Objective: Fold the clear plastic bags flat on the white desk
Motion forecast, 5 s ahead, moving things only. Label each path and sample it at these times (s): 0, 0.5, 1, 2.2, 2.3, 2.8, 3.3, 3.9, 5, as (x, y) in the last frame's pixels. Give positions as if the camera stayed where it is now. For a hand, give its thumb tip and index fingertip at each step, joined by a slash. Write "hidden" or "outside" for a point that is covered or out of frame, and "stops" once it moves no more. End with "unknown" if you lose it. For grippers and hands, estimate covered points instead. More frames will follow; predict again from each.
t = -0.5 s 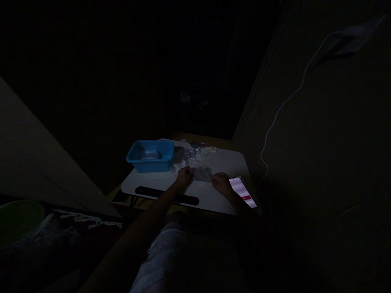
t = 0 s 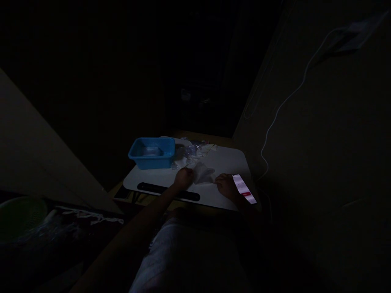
clear plastic bag: (204, 174) (203, 177) (207, 182) (205, 178) stops
left hand: (192, 175)/(194, 178) (192, 183)/(190, 183) (197, 185)/(196, 184) (199, 179)/(201, 170) (200, 181)/(204, 173) (202, 187)/(205, 177) (202, 188)/(206, 178) (203, 188)/(206, 178) (199, 180)/(199, 171)
right hand: (218, 184)/(214, 185) (214, 183)/(212, 184) (216, 187)/(214, 186) (211, 181)/(211, 174) (211, 181)/(211, 174) (205, 182)/(203, 174) (208, 179)/(205, 171) (208, 173)/(206, 166) (212, 182)/(213, 173)

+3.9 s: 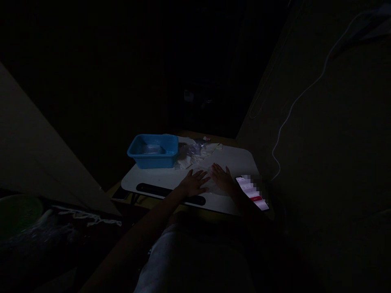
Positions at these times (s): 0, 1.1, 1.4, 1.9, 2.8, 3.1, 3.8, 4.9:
left hand: (208, 190)/(211, 179) (203, 181)/(203, 172) (201, 178)/(202, 170) stops
right hand: (213, 173)/(211, 166) (218, 183)/(218, 174) stops

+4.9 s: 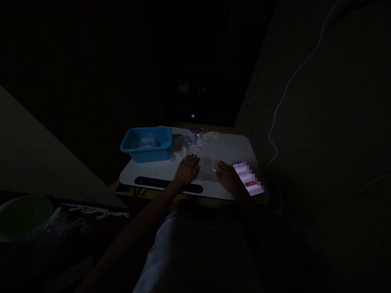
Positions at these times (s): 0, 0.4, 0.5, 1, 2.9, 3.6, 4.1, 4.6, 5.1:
clear plastic bag: (208, 168) (208, 168) (209, 168) (207, 168) (207, 175) (210, 179) (210, 176) (211, 173) (213, 159)
left hand: (199, 167)/(199, 159) (198, 169)/(198, 162) (198, 168)/(199, 160) (201, 174)/(199, 162) (200, 170)/(200, 169) (199, 173)/(200, 173) (200, 176)/(198, 165) (198, 169)/(199, 169) (200, 156)/(200, 156)
right hand: (218, 172)/(216, 165) (219, 170)/(217, 162) (220, 170)/(218, 161) (215, 173)/(216, 164) (217, 172)/(217, 173) (220, 178)/(219, 180) (222, 173)/(219, 174) (219, 164)/(221, 166) (223, 156)/(225, 159)

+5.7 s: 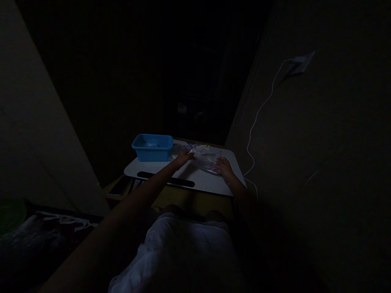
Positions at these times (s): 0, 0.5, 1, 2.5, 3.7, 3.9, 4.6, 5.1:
clear plastic bag: (206, 160) (205, 160) (207, 161) (207, 166) (216, 179) (218, 181) (214, 180) (208, 176)
left hand: (195, 153)/(195, 156) (201, 160)/(201, 157) (197, 163)/(200, 147) (200, 160)/(204, 156) (209, 191)/(219, 185) (212, 184)/(215, 178) (203, 185)/(202, 185) (204, 185)/(200, 184)
right hand: (216, 157)/(215, 159) (210, 161)/(210, 151) (215, 160)/(215, 150) (219, 163)/(217, 161) (233, 160)/(225, 162) (237, 161)/(227, 164) (228, 164)/(224, 164) (221, 174)/(217, 171)

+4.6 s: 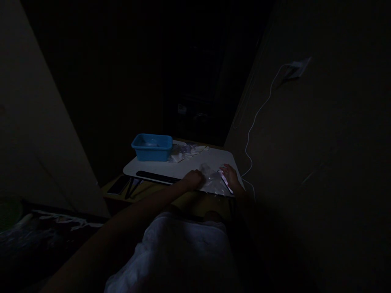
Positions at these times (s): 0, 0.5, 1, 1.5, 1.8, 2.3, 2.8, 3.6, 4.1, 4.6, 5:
clear plastic bag: (212, 181) (206, 177) (201, 175) (200, 174) (197, 175) (195, 174) (197, 176) stops
left hand: (201, 185)/(200, 186) (202, 185)/(198, 185) (192, 184)/(192, 182) (190, 183)/(188, 180) (192, 183)/(188, 182) (188, 182)/(188, 178) (194, 179)/(186, 180) (186, 178)/(189, 174) (192, 179)/(193, 178) (194, 183)/(194, 182) (194, 184)/(196, 180)
right hand: (226, 165)/(223, 165) (219, 175)/(216, 172) (209, 183)/(206, 185) (209, 184)/(208, 186) (204, 183)/(202, 181) (200, 175)/(198, 172) (204, 176)/(206, 176) (210, 172)/(207, 169) (205, 180)/(201, 177) (202, 180)/(197, 176) (202, 180)/(197, 175)

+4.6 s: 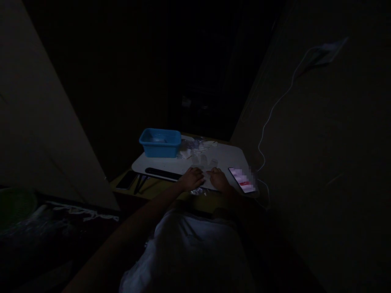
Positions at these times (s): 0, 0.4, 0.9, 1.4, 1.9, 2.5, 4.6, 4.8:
left hand: (204, 181)/(204, 179) (205, 182)/(206, 177) (205, 182)/(206, 176) (191, 178)/(198, 171) (199, 185)/(203, 178) (197, 175)/(199, 175) (196, 169)/(195, 168) (196, 170)/(195, 166)
right hand: (211, 177)/(206, 172) (212, 177)/(206, 171) (220, 179)/(216, 174) (226, 188)/(216, 180) (226, 183)/(217, 175) (226, 188)/(219, 178) (221, 172)/(220, 165) (221, 173)/(221, 166)

